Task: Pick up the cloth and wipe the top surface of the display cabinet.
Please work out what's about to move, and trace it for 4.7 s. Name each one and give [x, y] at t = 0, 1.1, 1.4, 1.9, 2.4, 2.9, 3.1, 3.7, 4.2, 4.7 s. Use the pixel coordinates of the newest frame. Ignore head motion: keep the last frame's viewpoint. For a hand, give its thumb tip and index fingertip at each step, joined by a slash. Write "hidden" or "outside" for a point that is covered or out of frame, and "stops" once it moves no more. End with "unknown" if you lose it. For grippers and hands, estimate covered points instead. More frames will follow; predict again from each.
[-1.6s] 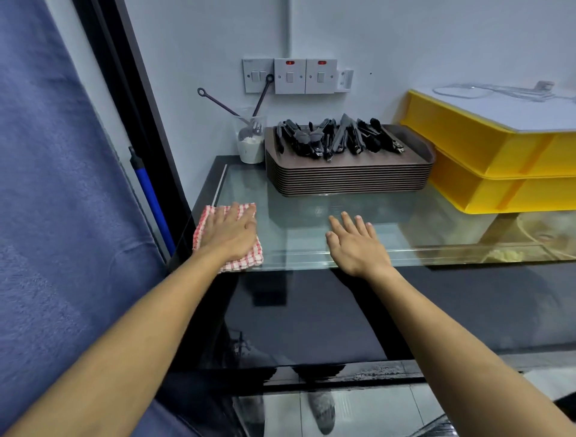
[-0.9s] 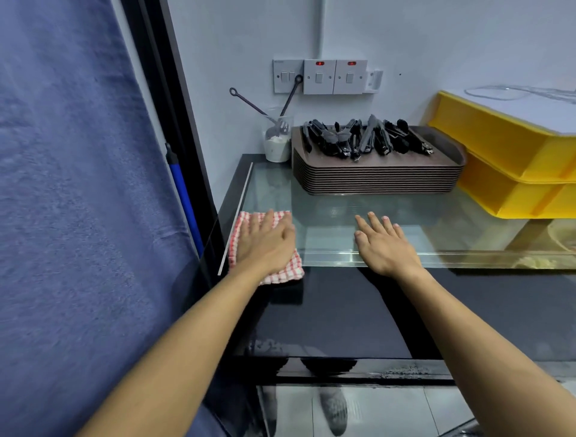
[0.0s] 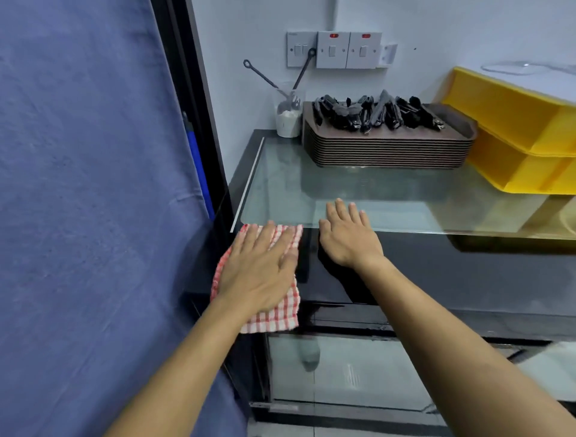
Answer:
red and white checkered cloth: [258, 278] [277, 283] [273, 258] [232, 235] [252, 240] [257, 237] [253, 219] [255, 166] [261, 163] [264, 161]
left hand: [288, 247]/[287, 220] [302, 257]/[301, 226] [301, 232]/[294, 206] [256, 213]/[250, 192] [278, 220]/[272, 197] [278, 215]/[271, 193] [273, 198]/[263, 178] [269, 151]/[264, 141] [274, 149]/[271, 139] [279, 146]/[274, 136]
right hand: [325, 220]/[332, 202] [325, 220]/[332, 202] [325, 220]/[332, 202] [325, 220]/[332, 202] [325, 221]/[332, 203] [308, 206]/[314, 197] [296, 191]/[298, 176] [291, 180]/[298, 168] [291, 186]/[297, 168] [290, 174]/[295, 163]

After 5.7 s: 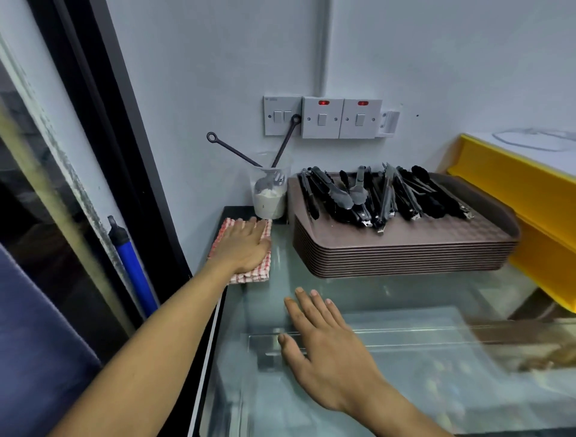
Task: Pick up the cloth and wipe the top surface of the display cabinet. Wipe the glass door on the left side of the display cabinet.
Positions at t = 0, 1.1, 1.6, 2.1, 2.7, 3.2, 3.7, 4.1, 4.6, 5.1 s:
red and white checkered cloth: [241, 250] [242, 272] [265, 299] [284, 311] [289, 347] [316, 387] [286, 373] outside outside outside
left hand: [267, 237]/[262, 219] [270, 256]/[272, 236] [296, 283]/[300, 259] [317, 295]/[306, 266] [322, 326]/[321, 290] [350, 363]/[355, 322] [318, 351]/[316, 310] outside/[254, 400] outside outside
right hand: [282, 332]/[286, 289] [319, 331]/[312, 295] [352, 324]/[328, 308] [364, 355]/[369, 314] [375, 361]/[372, 322] [406, 392]/[395, 344] [416, 405]/[399, 360] [422, 411]/[408, 361] [427, 412]/[409, 371] outside

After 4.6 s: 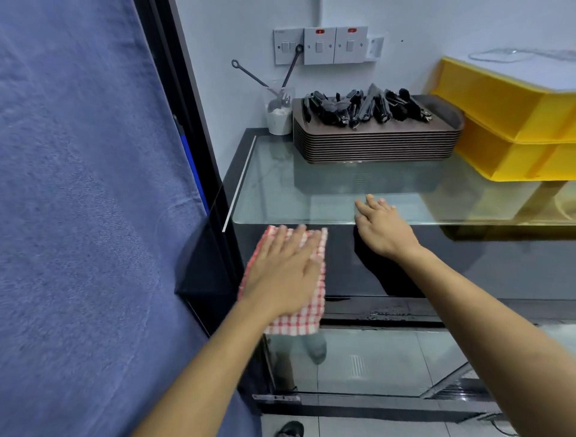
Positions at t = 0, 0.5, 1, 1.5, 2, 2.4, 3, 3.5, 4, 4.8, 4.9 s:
red and white checkered cloth: [285, 280] [304, 286] [213, 293] [207, 302] [211, 318] [218, 322] [232, 348] [237, 352] [241, 362] [250, 380] [239, 355]
left hand: [315, 253]/[314, 224] [333, 261]/[331, 231] [237, 270]/[240, 240] [231, 291]/[225, 261] [232, 301]/[211, 280] [235, 315]/[217, 299] [249, 343]/[231, 325] [254, 346]/[236, 330] [257, 353]/[241, 338] [264, 368]/[251, 355] [253, 347]/[236, 331]
right hand: [362, 215]/[359, 204] [375, 246]/[364, 259] [306, 297]/[310, 267] [298, 295]/[310, 265] [303, 294]/[310, 270] [298, 336]/[314, 324] [305, 338]/[321, 326] [308, 338]/[323, 328] [310, 339]/[323, 331] stops

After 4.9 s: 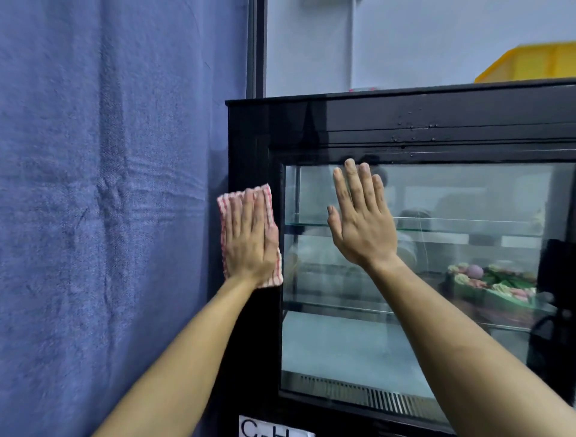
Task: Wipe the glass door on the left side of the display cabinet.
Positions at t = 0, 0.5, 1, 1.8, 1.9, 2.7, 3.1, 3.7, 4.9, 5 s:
red and white checkered cloth: [250, 237] [249, 154] [255, 406] [282, 162] [280, 197] [283, 201] [279, 280] [278, 427] [307, 195] [310, 239]
left hand: [269, 225]/[257, 194] [270, 143]/[264, 111] [282, 396]/[255, 359] [313, 153]/[295, 117] [310, 194]/[292, 159] [300, 191]/[292, 157] [301, 268]/[298, 237] [297, 421]/[288, 382] [326, 185]/[322, 153] [328, 228]/[325, 196]
right hand: [336, 204]/[346, 169] [335, 204]/[345, 168] [337, 203]/[347, 168] [340, 202]/[352, 167] [345, 204]/[361, 168] [346, 205]/[361, 170] [347, 205]/[360, 170] [348, 208]/[359, 173] [389, 217]/[401, 181] [389, 217]/[400, 182]

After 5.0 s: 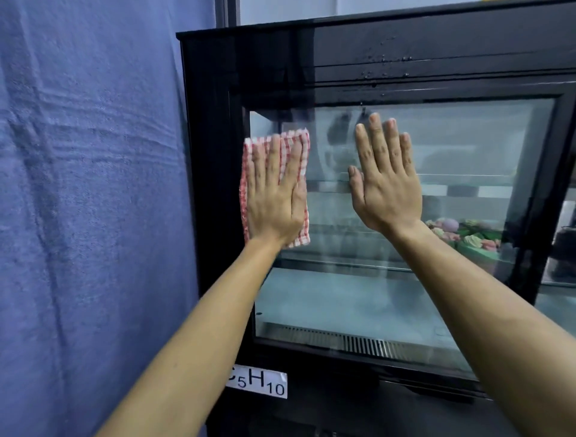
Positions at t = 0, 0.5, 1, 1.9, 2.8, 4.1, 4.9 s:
red and white checkered cloth: [275, 190] [256, 299] [300, 334] [242, 88] [268, 92] [303, 335] [317, 336]
left hand: [294, 178]/[290, 143] [277, 286]/[269, 254] [325, 329]/[328, 297] [263, 67]/[250, 22] [299, 74]/[285, 31] [331, 334]/[335, 299] [338, 347]/[363, 330]
right hand: [357, 164]/[369, 125] [356, 166]/[369, 125] [356, 166]/[370, 125] [357, 167]/[370, 125] [356, 168]/[368, 126] [359, 166]/[369, 125] [392, 194]/[406, 155]

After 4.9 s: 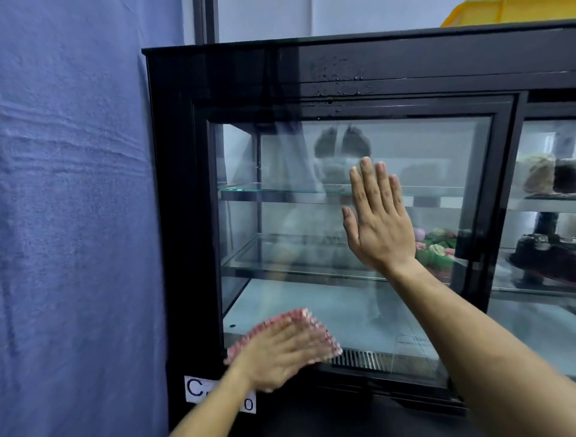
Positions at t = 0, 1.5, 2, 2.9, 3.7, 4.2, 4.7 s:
red and white checkered cloth: [284, 347] [314, 348] [291, 169] [308, 183] [270, 120] [312, 99] [344, 94]
left hand: [305, 358]/[329, 340] [337, 335]/[332, 301] [316, 162]/[311, 124] [331, 173]/[332, 135] [284, 102]/[261, 70] [343, 78]/[342, 35] [382, 76]/[379, 28]
right hand: [351, 204]/[362, 167] [352, 205]/[363, 167] [378, 205]/[388, 166] [386, 207]/[393, 170] [411, 222]/[415, 186] stops

